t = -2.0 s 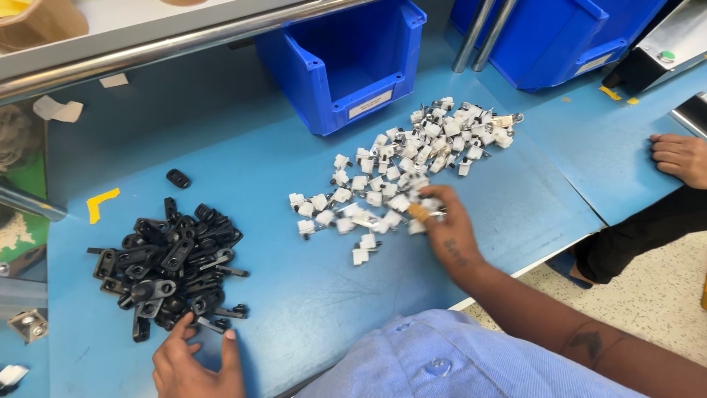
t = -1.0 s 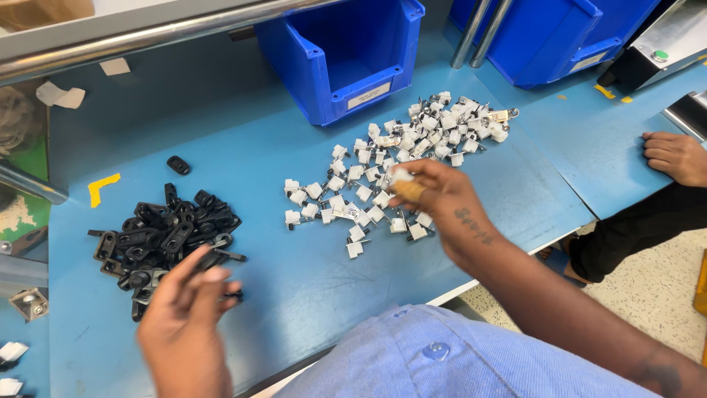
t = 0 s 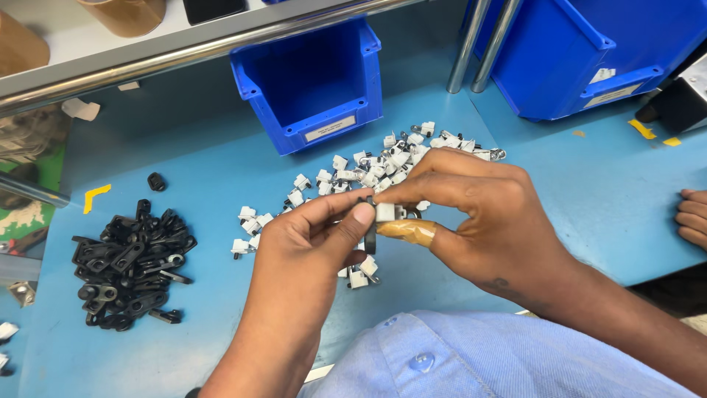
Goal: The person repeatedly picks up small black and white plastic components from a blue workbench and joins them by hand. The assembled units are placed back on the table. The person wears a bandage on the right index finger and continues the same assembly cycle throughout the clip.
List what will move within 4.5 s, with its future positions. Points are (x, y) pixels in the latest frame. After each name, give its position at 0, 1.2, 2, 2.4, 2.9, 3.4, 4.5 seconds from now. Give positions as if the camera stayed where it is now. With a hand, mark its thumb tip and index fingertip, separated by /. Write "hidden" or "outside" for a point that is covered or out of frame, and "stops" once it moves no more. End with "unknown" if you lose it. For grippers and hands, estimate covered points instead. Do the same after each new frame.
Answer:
black oblong plastic cover: (370, 227) outside (297, 225) (278, 209) (308, 239) (372, 284) outside
white plastic switch with metal tab: (387, 212) outside (282, 220) (276, 211) (310, 234) (346, 355) hidden
left hand: (369, 210)/(374, 196) (612, 136)/(576, 53) (319, 233)/(330, 174) (329, 230)/(309, 204) (357, 250)/(311, 234) (368, 297)/(392, 255) (146, 257)/(172, 243)
right hand: (413, 227)/(383, 194) (624, 103)/(609, 63) (367, 205)/(357, 202) (353, 247)/(349, 202) (419, 273)/(390, 205) (426, 283)/(422, 242) (183, 287)/(149, 241)

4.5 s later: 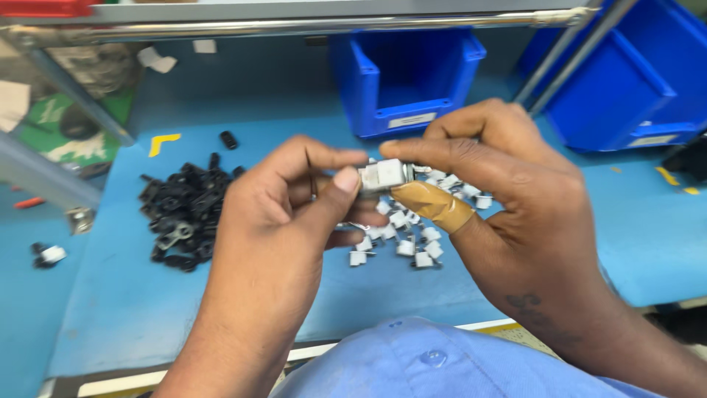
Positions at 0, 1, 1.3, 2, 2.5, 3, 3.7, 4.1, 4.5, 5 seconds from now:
white plastic switch with metal tab: hidden outside (5, 275) outside stops
black oblong plastic cover: hidden hidden hidden (216, 270) (256, 219) (208, 223) (152, 172) (178, 186) (203, 195) (177, 175)
white plastic switch with metal tab: hidden hidden hidden (321, 240) (279, 207) (211, 216) (179, 157) (217, 183) (195, 183) (190, 167)
left hand: (353, 173)/(368, 166) (120, 239)/(143, 212) (24, 280)/(23, 267) (199, 278)/(213, 261) (240, 234)/(253, 202) (185, 205)/(207, 205) (120, 202)/(152, 126) (158, 226)/(176, 162) (149, 216)/(181, 178) (159, 202)/(147, 186)
right hand: (405, 201)/(402, 147) (169, 200)/(170, 215) (270, 253)/(286, 256) (311, 249)/(316, 235) (268, 224)/(270, 199) (206, 240)/(199, 208) (181, 189)/(180, 159) (219, 205)/(222, 196) (224, 186)/(214, 207) (210, 201)/(207, 186)

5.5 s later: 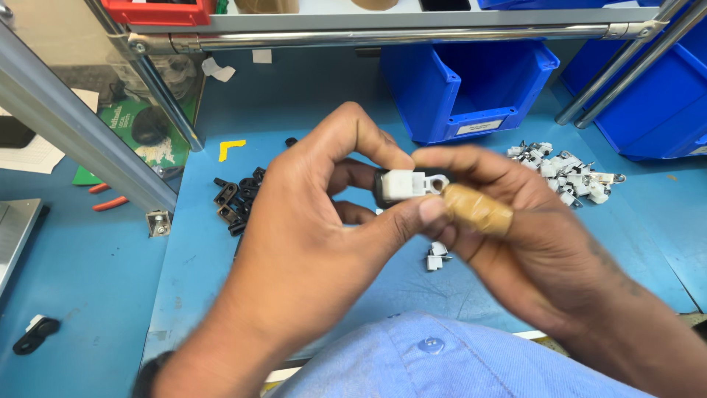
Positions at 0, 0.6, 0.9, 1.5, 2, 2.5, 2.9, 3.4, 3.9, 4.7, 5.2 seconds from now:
black oblong plastic cover: (407, 186) (399, 181) (360, 157) (181, 284) (118, 304) stops
white plastic switch with metal tab: (403, 185) (394, 212) (362, 187) (191, 272) (114, 293) stops
black oblong plastic cover: hidden hidden hidden (297, 268) (297, 268) (351, 251) (442, 223) (648, 172) outside outside outside
white plastic switch with metal tab: hidden hidden hidden hidden (438, 265) (427, 230) (466, 214) (656, 159) outside outside outside
left hand: (441, 204)/(399, 182) (383, 169)/(403, 166) (331, 150)/(343, 143) (184, 285)/(176, 284) (288, 273)/(283, 256) (345, 259)/(347, 239) (449, 227)/(432, 199) (667, 198)/(659, 154) outside outside outside
right hand: (464, 198)/(428, 166) (441, 190)/(427, 185) (384, 156)/(373, 158) (406, 251)/(409, 232) (436, 278)/(430, 255) (426, 240)/(410, 231) (481, 231)/(472, 210) (668, 169)/(638, 154) outside outside outside

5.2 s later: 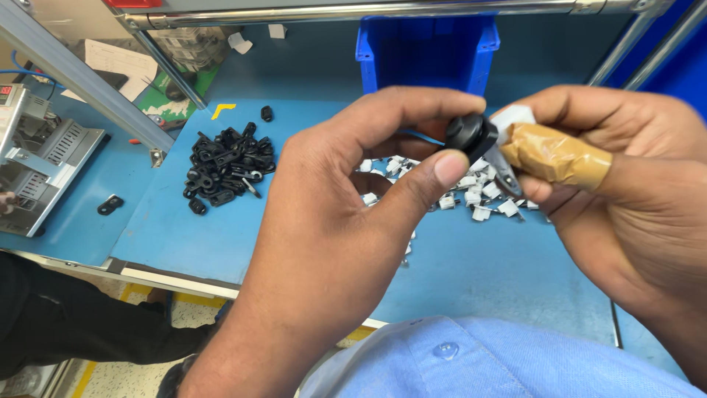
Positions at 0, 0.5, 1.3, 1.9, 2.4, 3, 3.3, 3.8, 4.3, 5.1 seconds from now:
black oblong plastic cover: (470, 135) (268, 99) (58, 100) (56, 99) (100, 117) (141, 124) (151, 140) (105, 137) (26, 107) (123, 180)
white plastic switch with metal tab: (511, 125) (314, 86) (95, 89) (96, 95) (123, 118) (176, 155) (177, 178) (128, 160) (46, 121) (136, 172)
left hand: (461, 172)/(471, 118) (233, 112)/(242, 62) outside outside outside (30, 125)/(46, 137) (36, 145)/(70, 138) outside/(21, 128) outside (106, 173)/(107, 172)
right hand: (517, 139)/(496, 114) (292, 98)/(294, 76) outside/(20, 96) (13, 113)/(49, 99) (52, 93)/(83, 82) (115, 113)/(127, 125) (116, 141)/(134, 150) (62, 140)/(71, 139) outside (203, 202)/(218, 199)

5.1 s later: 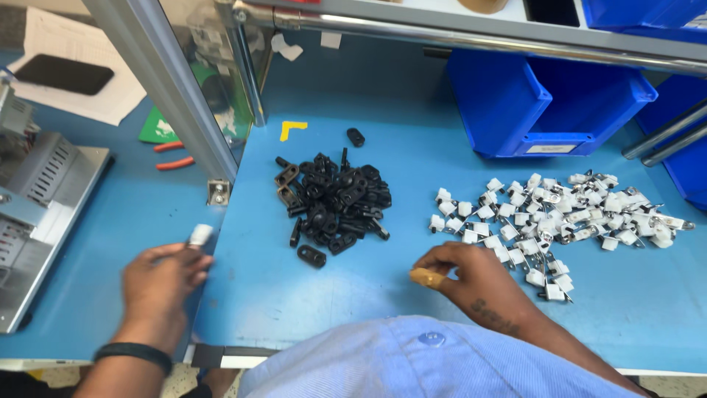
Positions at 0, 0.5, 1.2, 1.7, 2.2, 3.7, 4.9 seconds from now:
black oblong plastic cover: (188, 250) (193, 273) stops
white plastic switch with metal tab: (201, 235) (187, 284) stops
black oblong plastic cover: hidden hidden (383, 237) (484, 250) (520, 231) (604, 161) (600, 162)
white plastic switch with metal tab: hidden hidden (487, 228) (483, 225) (530, 202) (612, 166) (614, 156)
left hand: (197, 248)/(190, 244) (303, 256)/(303, 243) (414, 245)/(422, 235) (547, 264)/(540, 243) (631, 247)/(604, 216) outside outside
right hand: (419, 279)/(418, 269) (432, 228)/(428, 213) (530, 242)/(520, 232) (555, 246)/(528, 221) (645, 228)/(619, 191) outside outside

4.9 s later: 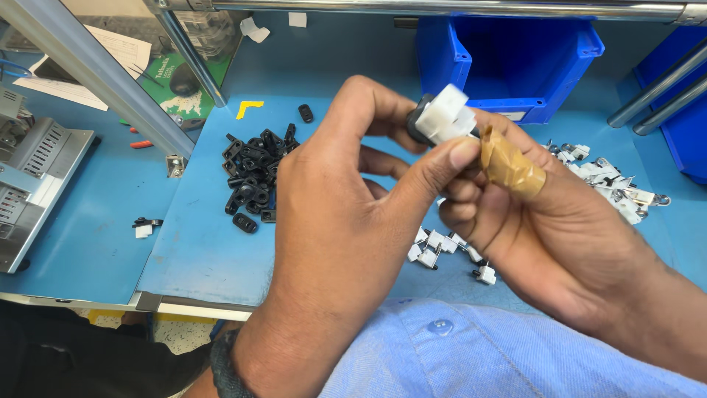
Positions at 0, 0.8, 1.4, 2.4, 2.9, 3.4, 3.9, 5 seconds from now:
black oblong plastic cover: (425, 122) (477, 137) (425, 124) (115, 219) (114, 195) stops
white plastic switch with metal tab: (446, 116) (459, 192) (424, 165) (134, 225) (113, 187) stops
black oblong plastic cover: hidden hidden hidden (232, 225) (232, 227) (337, 227) (411, 189) (405, 153)
white plastic switch with metal tab: hidden hidden hidden (340, 231) (322, 242) (344, 214) (438, 183) (402, 147)
left hand: (470, 136)/(420, 117) (471, 144)/(472, 131) (377, 114)/(402, 102) (118, 224)/(104, 220) (227, 231)/(223, 217) (331, 221)/(324, 213) (413, 216)/(416, 177) (413, 178)/(401, 149)
right hand: (497, 138)/(454, 117) (514, 158)/(504, 127) (430, 135)/(416, 139) (350, 233)/(359, 221) (324, 254)/(329, 244) (344, 231)/(347, 215) (453, 198)/(438, 183) (440, 163)/(416, 169)

